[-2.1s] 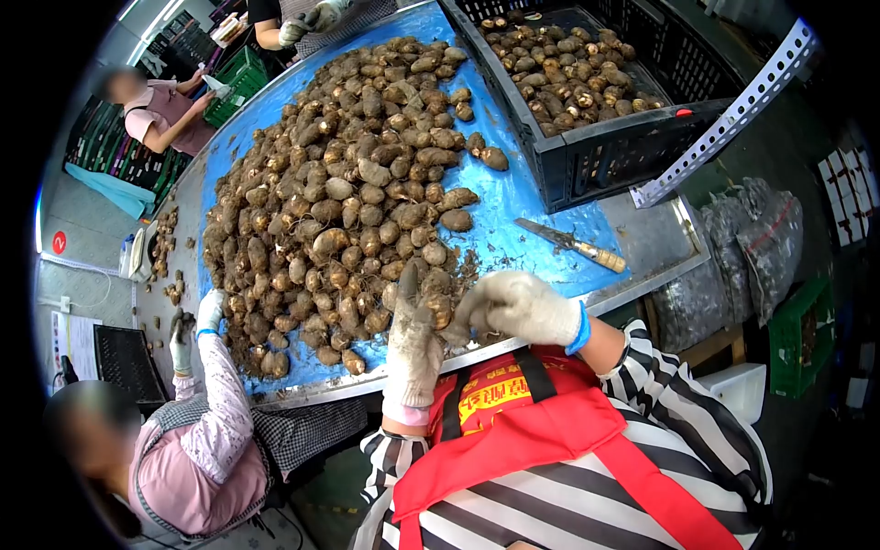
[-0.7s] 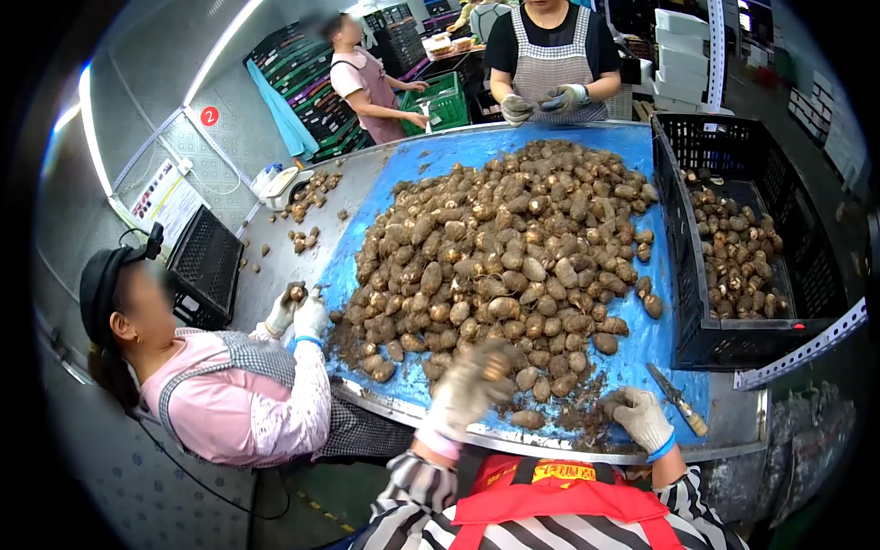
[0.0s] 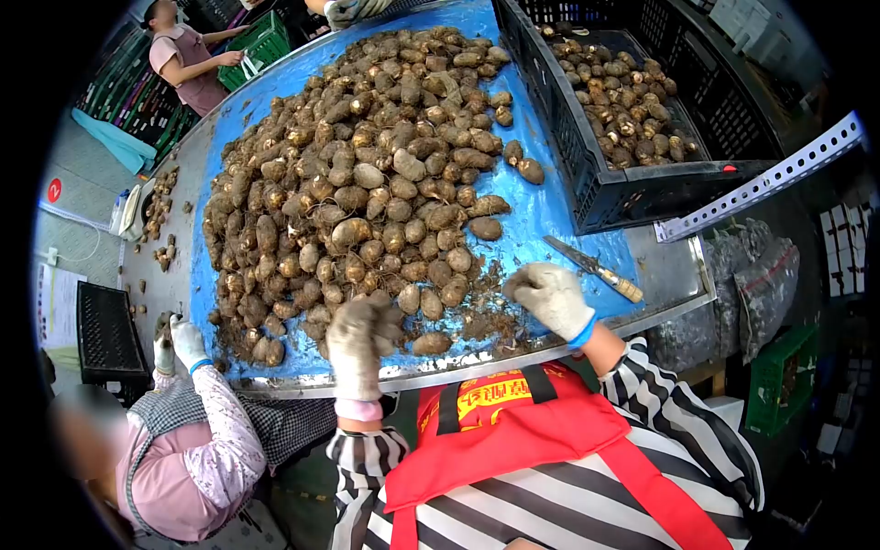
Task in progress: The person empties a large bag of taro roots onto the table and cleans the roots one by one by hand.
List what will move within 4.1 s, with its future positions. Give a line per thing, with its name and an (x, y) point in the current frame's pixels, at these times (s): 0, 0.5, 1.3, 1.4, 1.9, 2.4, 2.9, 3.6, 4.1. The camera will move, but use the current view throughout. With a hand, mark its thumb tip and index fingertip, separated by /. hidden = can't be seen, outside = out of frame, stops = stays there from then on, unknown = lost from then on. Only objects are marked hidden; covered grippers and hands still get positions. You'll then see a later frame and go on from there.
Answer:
taro root with pale tip: (454, 290) (464, 288) (481, 285) (472, 282) (489, 291) (471, 271) (490, 291) (496, 307) (489, 313)
left hand: (366, 301)/(380, 298) (429, 321)/(429, 301) (485, 299)/(463, 271) (477, 292)/(459, 267) (492, 306)/(478, 278) (471, 292)/(455, 261) (484, 304)/(475, 277) (482, 317)/(479, 291) (480, 325)/(480, 291)
right hand: (513, 293)/(509, 287) (480, 301)/(462, 266) (512, 297)/(501, 287) (509, 314)/(496, 307) (517, 292)/(504, 278) (524, 289)/(520, 277) (520, 290)/(506, 266) (514, 300)/(497, 285) (513, 295)/(494, 286)

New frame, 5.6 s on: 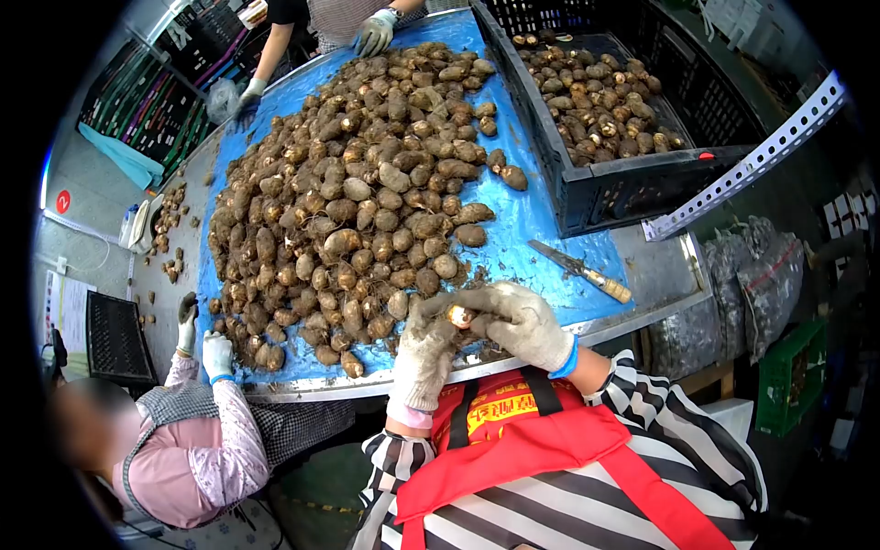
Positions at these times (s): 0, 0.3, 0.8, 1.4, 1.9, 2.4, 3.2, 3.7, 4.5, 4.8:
taro root with pale tip: (459, 316) (478, 318) (471, 310) (471, 318) (462, 308) (447, 320) (459, 321) (453, 314) (463, 321) (452, 321)
left hand: (451, 323)/(450, 298) (471, 324)/(466, 299) (472, 319)/(463, 293) (463, 320)/(458, 297) (455, 323)/(431, 280) (466, 341)/(433, 287) (461, 328)/(446, 287) (473, 335)/(440, 284) (472, 339)/(445, 290) (465, 335)/(442, 292)
right hand: (483, 321)/(467, 302) (489, 299)/(477, 288) (481, 292)/(472, 288) (494, 297)/(481, 292) (478, 300)/(469, 292) (475, 312)/(465, 291) (464, 328)/(462, 322) (483, 304)/(471, 285) (491, 294)/(480, 287) (478, 322)/(464, 309)

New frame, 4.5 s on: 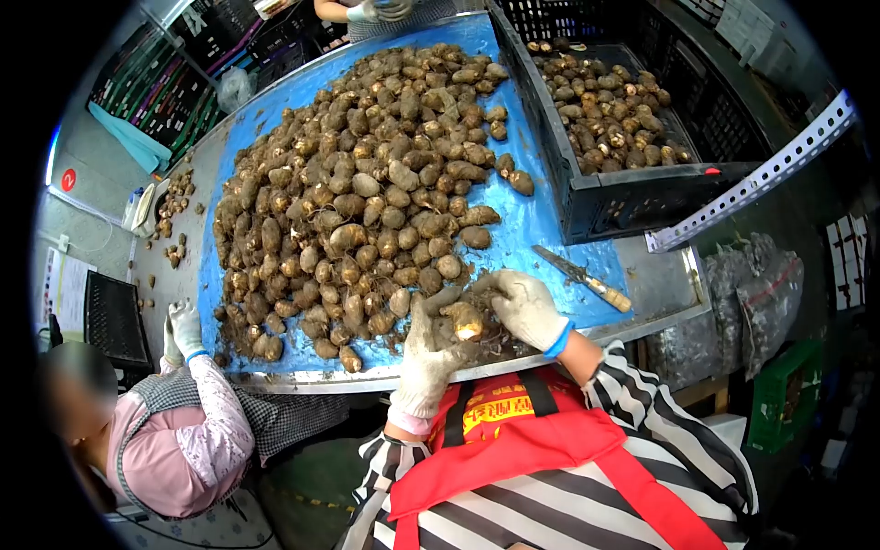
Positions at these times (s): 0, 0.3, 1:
right hand: (493, 297)/(483, 289) (480, 323)/(466, 310) (489, 310)/(470, 301)

